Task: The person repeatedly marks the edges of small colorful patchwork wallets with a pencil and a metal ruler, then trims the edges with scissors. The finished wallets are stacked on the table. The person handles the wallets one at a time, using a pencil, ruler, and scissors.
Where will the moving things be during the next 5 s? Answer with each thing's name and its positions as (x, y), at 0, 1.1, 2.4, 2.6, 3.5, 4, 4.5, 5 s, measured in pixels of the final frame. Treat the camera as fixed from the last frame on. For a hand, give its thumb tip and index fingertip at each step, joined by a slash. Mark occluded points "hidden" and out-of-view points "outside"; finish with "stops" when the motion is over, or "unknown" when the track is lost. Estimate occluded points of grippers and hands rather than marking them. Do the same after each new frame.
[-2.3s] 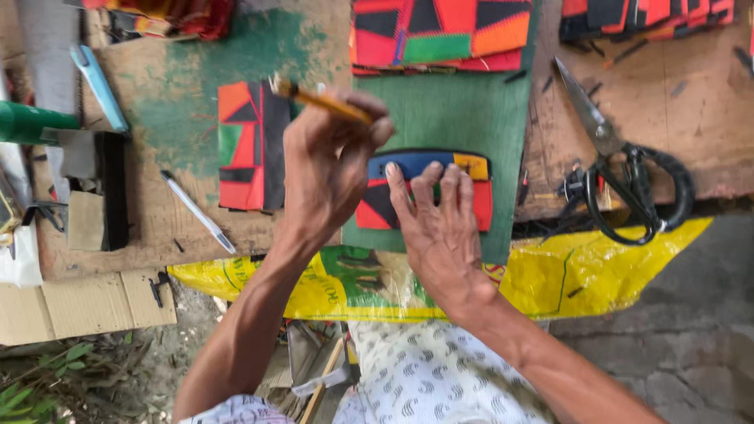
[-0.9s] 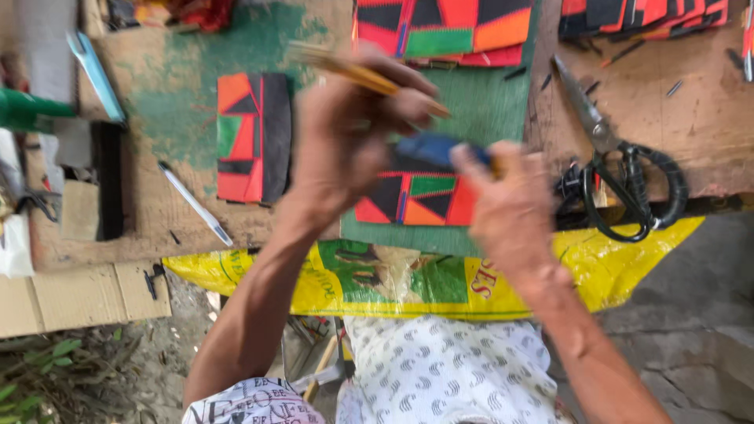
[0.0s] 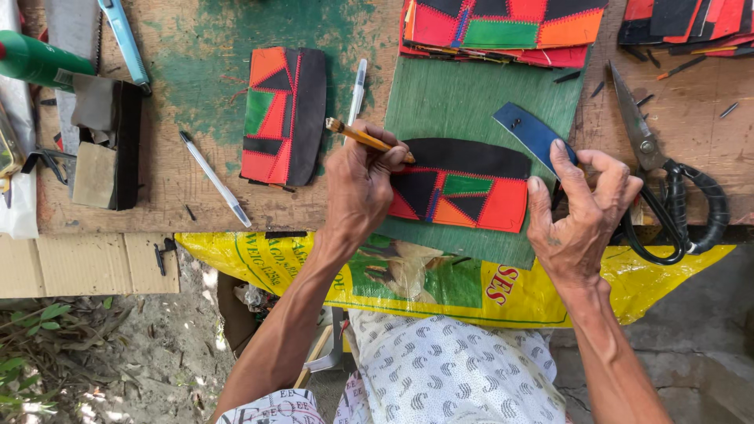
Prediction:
yellow wooden pencil: (370, 140) (475, 143) (334, 141) (339, 139) (348, 140) stops
blue curved ruler with yellow end: (540, 139) (582, 141) (567, 164) (567, 164) (567, 164) outside (625, 208) (518, 155)
patchwork wallet with black triangles and green bar: (457, 185) (466, 186) (446, 212) (456, 219) (528, 52) stops
patchwork wallet with green edge patch and black bar: (284, 117) (284, 117) (284, 117) (284, 117) (273, 151) (470, 185) (471, 193) (490, 203)
left hand: (401, 147)/(394, 143) (494, 161)/(493, 153) (349, 175)/(328, 185) (351, 174)/(330, 177) (250, 95)/(247, 94) (407, 187)/(396, 162) (401, 186)/(390, 161) (457, 136)/(479, 119)
right hand: (531, 182)/(554, 153) (527, 187)/(559, 148) (494, 228)/(520, 177) (518, 209)/(543, 180) (586, 227)/(636, 178) (699, 217)/(717, 201) (648, 211)/(661, 192) (582, 207)/(617, 193)

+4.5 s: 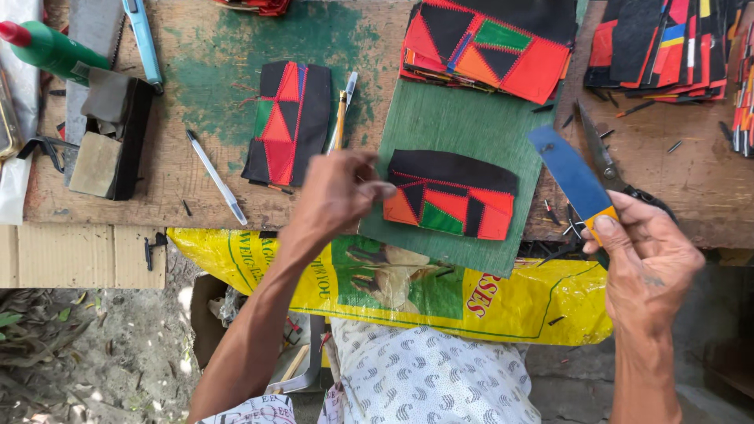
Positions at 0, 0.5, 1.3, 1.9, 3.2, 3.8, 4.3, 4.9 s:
blue curved ruler with yellow end: (575, 180) (494, 136) (480, 174) (485, 172) (463, 175) (455, 173) (469, 172) (471, 173)
patchwork wallet with green edge patch and black bar: (450, 196) (468, 197) (450, 206) stops
left hand: (388, 183)/(379, 161) (441, 136)/(461, 122) (443, 171)/(447, 159) (443, 171)/(446, 159) (405, 163)/(421, 153) (406, 170)/(417, 159) stops
right hand: (600, 214)/(610, 199) (545, 202)/(573, 189) (443, 242)/(453, 208) (441, 240)/(453, 208) (441, 240)/(449, 208) (508, 198)/(493, 180) (510, 191)/(506, 176) (511, 190)/(507, 178)

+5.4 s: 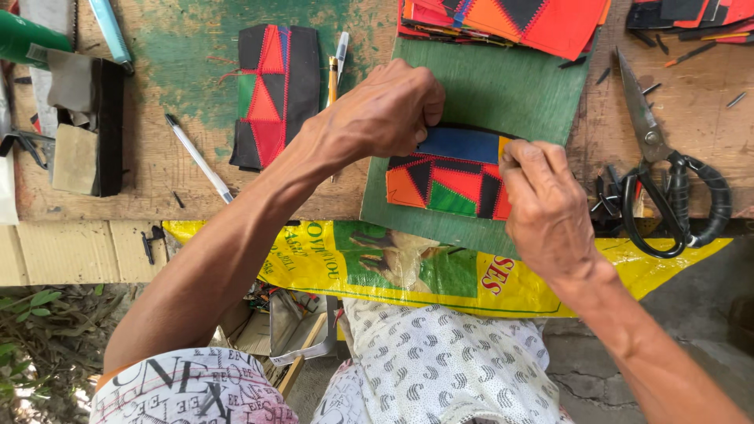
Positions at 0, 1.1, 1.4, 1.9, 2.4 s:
yellow wooden pencil: (332, 100) (310, 95) (394, 84) (557, 124) (576, 137)
blue curved ruler with yellow end: (467, 145) (461, 146) (463, 147) (427, 140) (434, 139)
left hand: (414, 130)/(424, 118) (313, 122)/(303, 122) (436, 93)/(425, 81) (554, 148)/(553, 132) (547, 161)/(574, 138)
right hand: (515, 180)/(506, 165) (463, 197)/(443, 143) (456, 200)/(445, 145) (448, 204)/(453, 163) (443, 206)/(444, 165)

